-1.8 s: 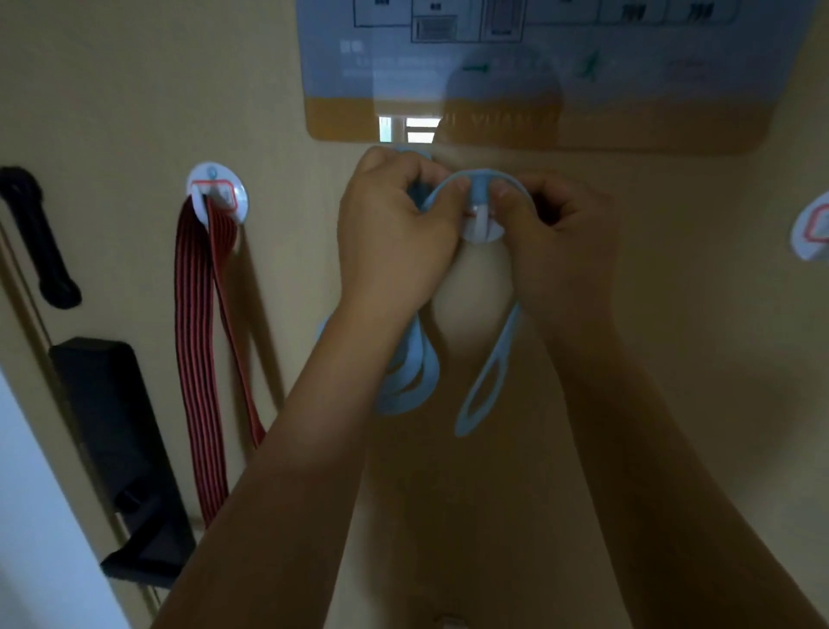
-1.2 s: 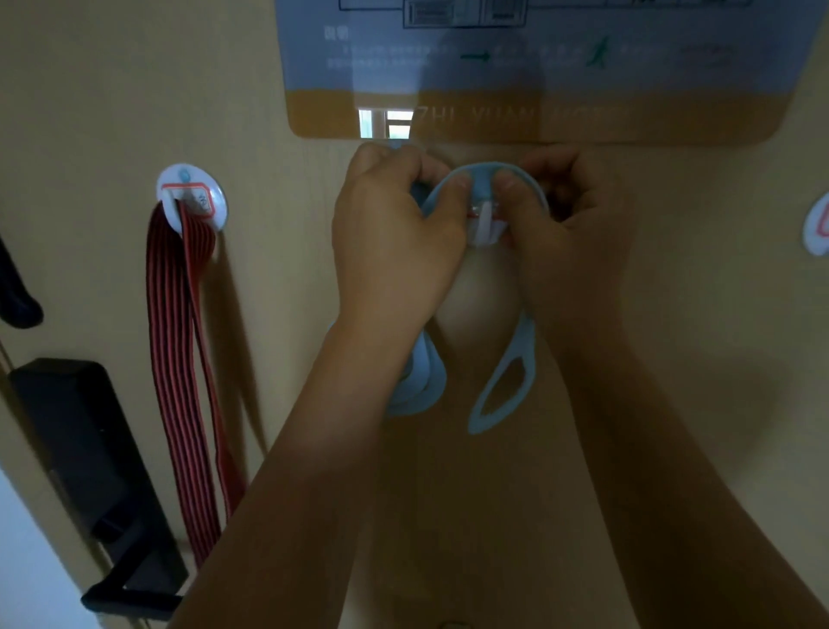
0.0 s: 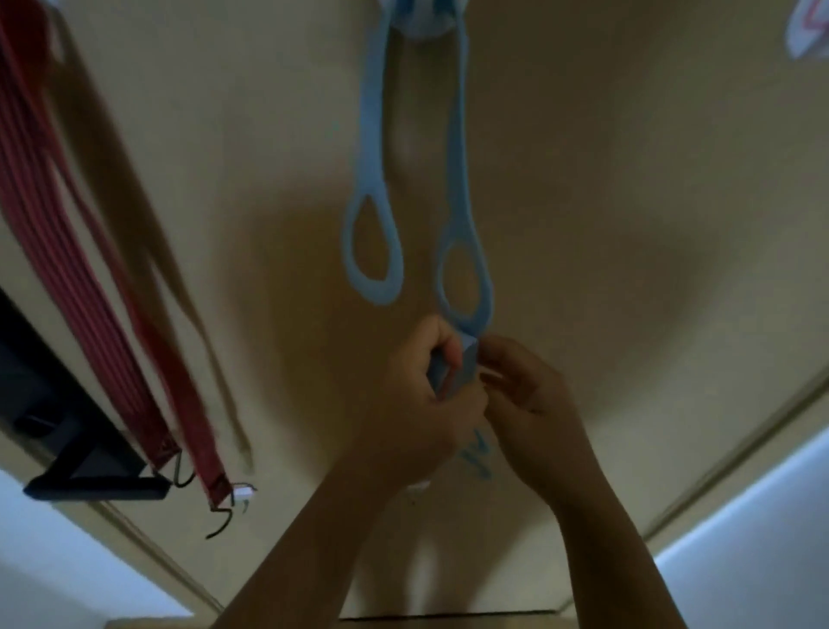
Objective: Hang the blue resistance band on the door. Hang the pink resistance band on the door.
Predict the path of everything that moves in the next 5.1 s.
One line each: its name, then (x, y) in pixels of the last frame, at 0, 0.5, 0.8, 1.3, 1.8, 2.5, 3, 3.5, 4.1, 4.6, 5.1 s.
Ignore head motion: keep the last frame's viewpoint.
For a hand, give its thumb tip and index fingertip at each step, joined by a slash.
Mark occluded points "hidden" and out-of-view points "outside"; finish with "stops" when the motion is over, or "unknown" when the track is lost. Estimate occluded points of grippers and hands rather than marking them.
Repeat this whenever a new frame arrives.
blue resistance band: (459, 357) (660, 303) (803, 143) outside outside (781, 208) hidden hidden hidden hidden hidden
left hand: (469, 385)/(451, 379) (677, 319)/(668, 296) (768, 133)/(757, 146) outside outside/(819, 13) (559, 364)/(548, 330) outside unknown
right hand: (467, 378)/(441, 338) (675, 300)/(646, 274) (781, 178)/(763, 162) outside outside (591, 377)/(613, 329) outside unknown

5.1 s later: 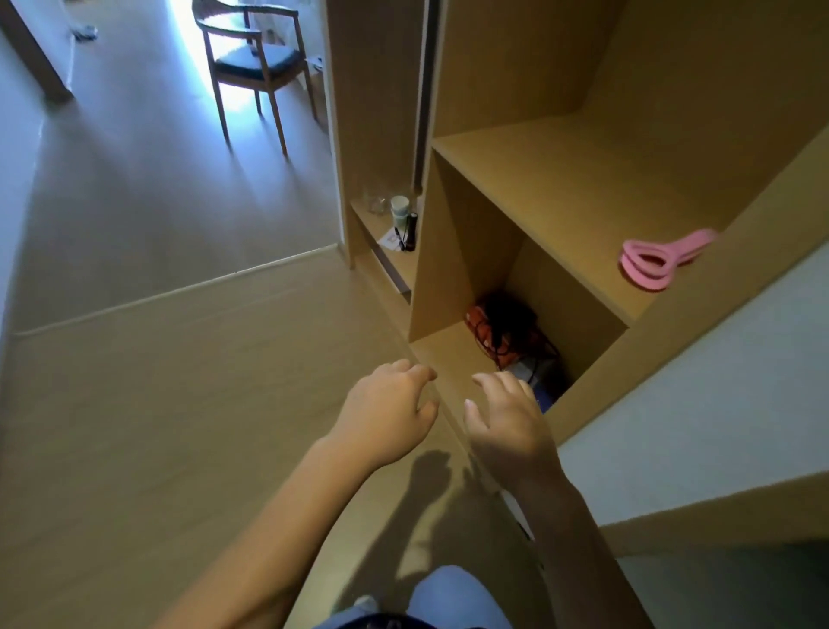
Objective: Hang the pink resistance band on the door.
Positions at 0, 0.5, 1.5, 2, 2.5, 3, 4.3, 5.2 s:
pink resistance band: (671, 253) (671, 253) (692, 239) (679, 221) (599, 362) outside hidden hidden
pink resistance band: (667, 262) (667, 262) (670, 254) (660, 230) (589, 375) outside hidden hidden
left hand: (439, 389)/(438, 360) (539, 245)/(545, 235) (711, 238)/(705, 246) (668, 199)/(694, 204) (568, 350)/(599, 369) outside unknown
right hand: (472, 394)/(472, 375) (557, 228)/(564, 220) (684, 233)/(692, 231) (696, 204)/(667, 206) (585, 350)/(569, 319) outside unknown

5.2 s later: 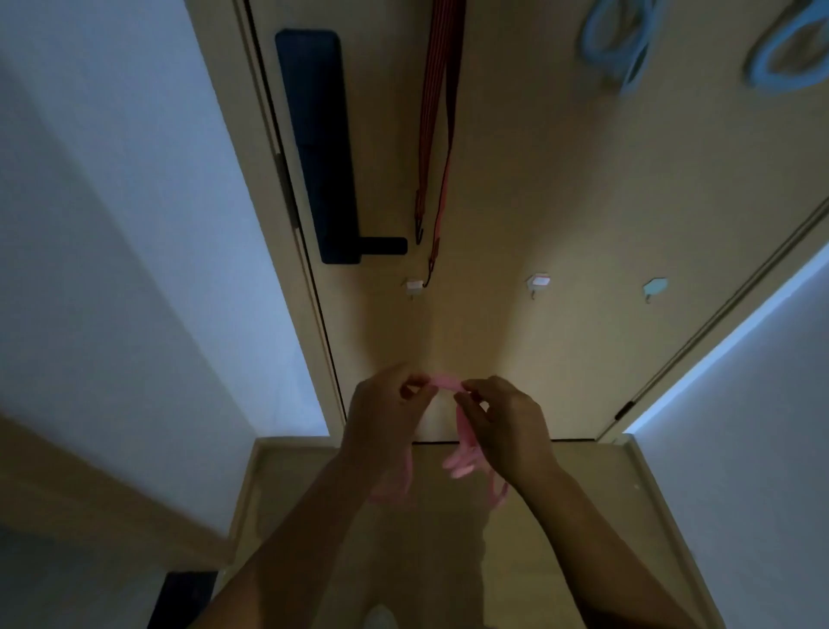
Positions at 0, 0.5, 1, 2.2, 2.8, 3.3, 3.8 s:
pink resistance band: (444, 383) (423, 320) (415, 303) stops
pink resistance band: (466, 434) (438, 361) (426, 339) (483, 381) (558, 302) (539, 296) (530, 300)
left hand: (435, 382)/(431, 381) (413, 322)/(412, 320) (408, 302)/(408, 302) (487, 353)/(482, 344) (543, 298)/(544, 297) (532, 289)/(528, 292) (522, 301)/(520, 303)
right hand: (460, 391)/(456, 385) (434, 325)/(433, 326) (426, 305)/(421, 309) (488, 320)/(485, 334) (547, 304)/(558, 298) (550, 293)/(547, 300) (537, 299)/(528, 298)

